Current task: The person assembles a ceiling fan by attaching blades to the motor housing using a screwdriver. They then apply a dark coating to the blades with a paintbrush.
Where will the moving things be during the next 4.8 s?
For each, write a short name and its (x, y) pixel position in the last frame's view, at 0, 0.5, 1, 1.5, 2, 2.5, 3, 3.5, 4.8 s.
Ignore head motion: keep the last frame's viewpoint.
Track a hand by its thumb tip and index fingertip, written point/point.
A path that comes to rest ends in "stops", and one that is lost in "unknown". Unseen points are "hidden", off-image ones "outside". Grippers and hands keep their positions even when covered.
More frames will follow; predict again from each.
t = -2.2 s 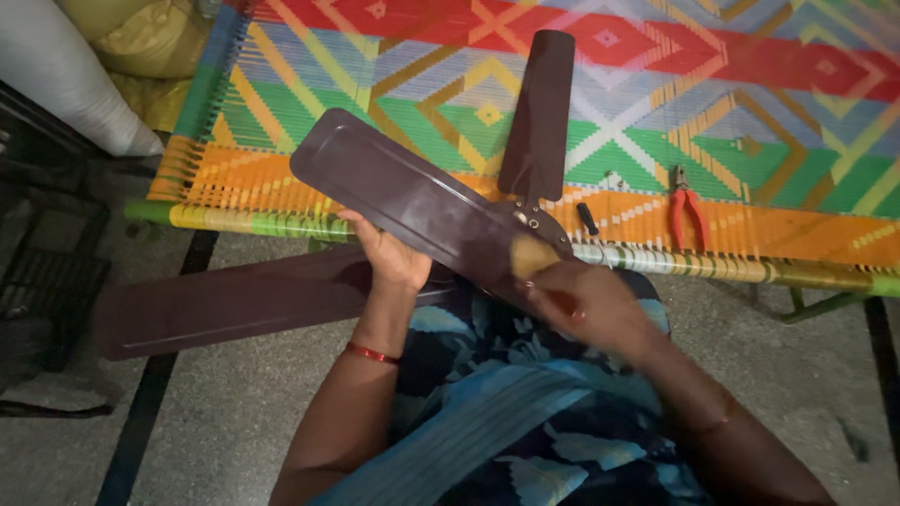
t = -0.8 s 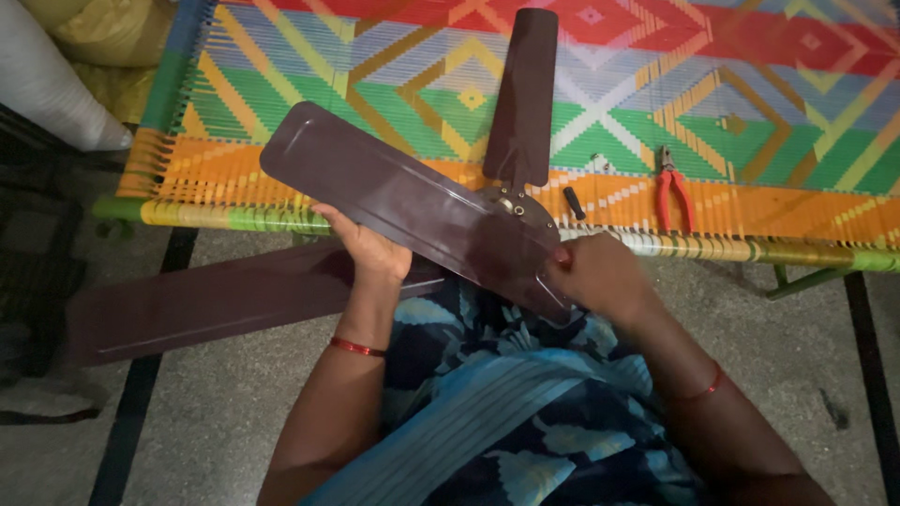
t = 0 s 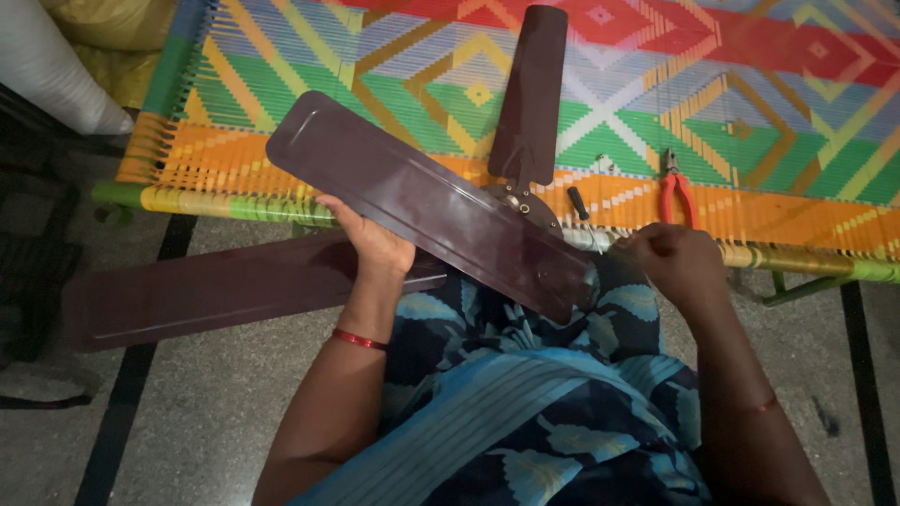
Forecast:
red-handled paintbrush: (630, 250) (562, 240) (609, 275) (528, 225) (589, 252) (604, 258) (609, 267) (513, 231) (592, 297)
right hand: (624, 244)/(631, 244) (575, 236)/(557, 241) (592, 269)/(595, 280) (538, 216)/(518, 229) (605, 244)/(587, 257) (603, 245)/(592, 258) (601, 255)/(602, 266) (528, 235)/(510, 234) (591, 304)/(586, 301)

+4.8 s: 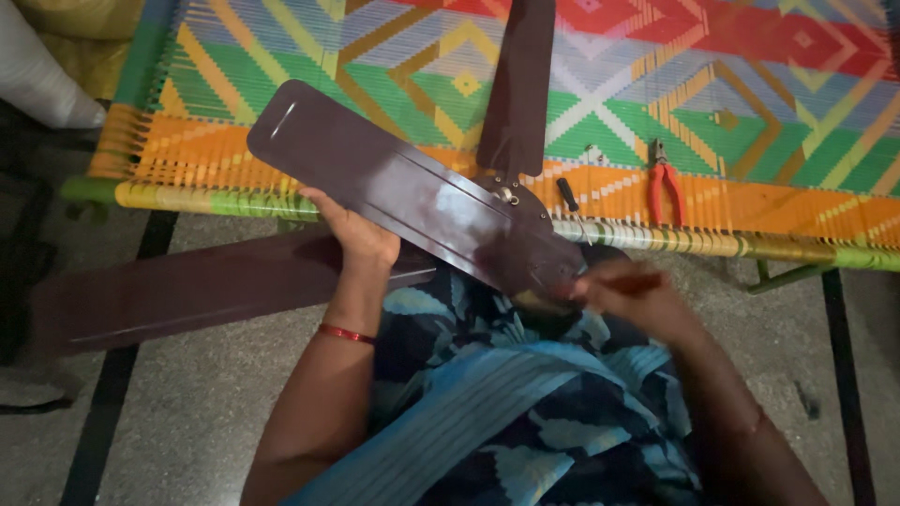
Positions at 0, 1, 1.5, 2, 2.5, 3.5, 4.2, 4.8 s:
red-handled paintbrush: (584, 288) (609, 274) (576, 262) (603, 266) (564, 256) (554, 256) (627, 248) (598, 262)
right hand: (582, 295)/(578, 292) (604, 265)/(602, 269) (579, 260)/(571, 262) (598, 263)/(605, 264) (568, 255)/(562, 258) (566, 253)/(558, 262) (618, 246)/(621, 241) (587, 270)/(590, 267)

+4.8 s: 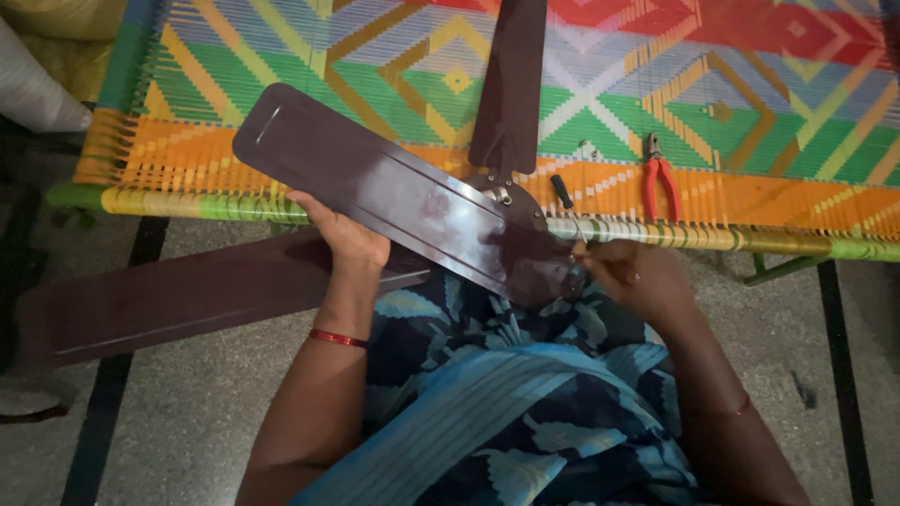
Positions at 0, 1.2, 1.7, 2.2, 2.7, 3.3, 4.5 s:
red-handled paintbrush: (593, 257) (544, 278) (610, 240) (545, 285) (566, 260) (538, 283) (565, 266)
right hand: (583, 266)/(585, 263) (548, 275)/(543, 278) (603, 242)/(601, 235) (541, 294)/(539, 286) (563, 274)/(560, 265) (541, 300)/(532, 293) (568, 270)/(565, 262)

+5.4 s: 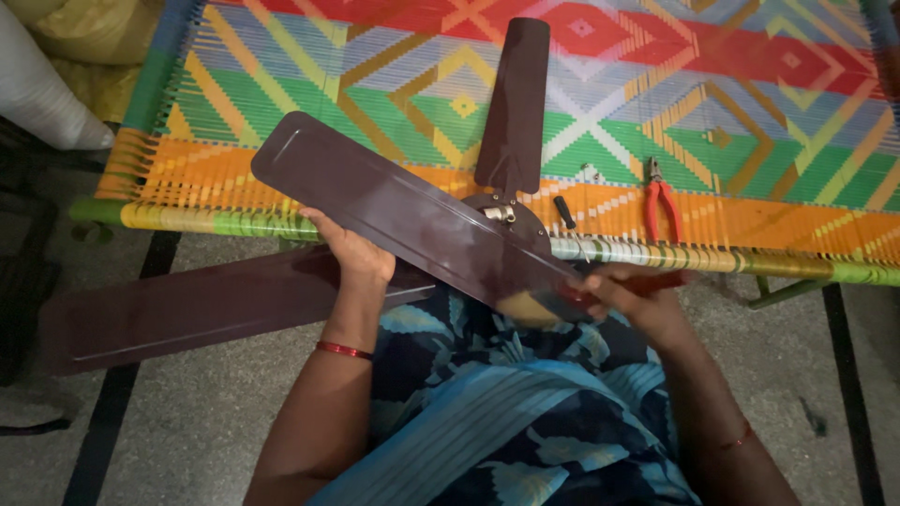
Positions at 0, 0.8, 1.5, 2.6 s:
red-handled paintbrush: (585, 294) (571, 312) (590, 286) (587, 283)
right hand: (593, 280)/(582, 285) (566, 316)/(561, 320) (583, 275)/(583, 271) (583, 276)/(583, 275)

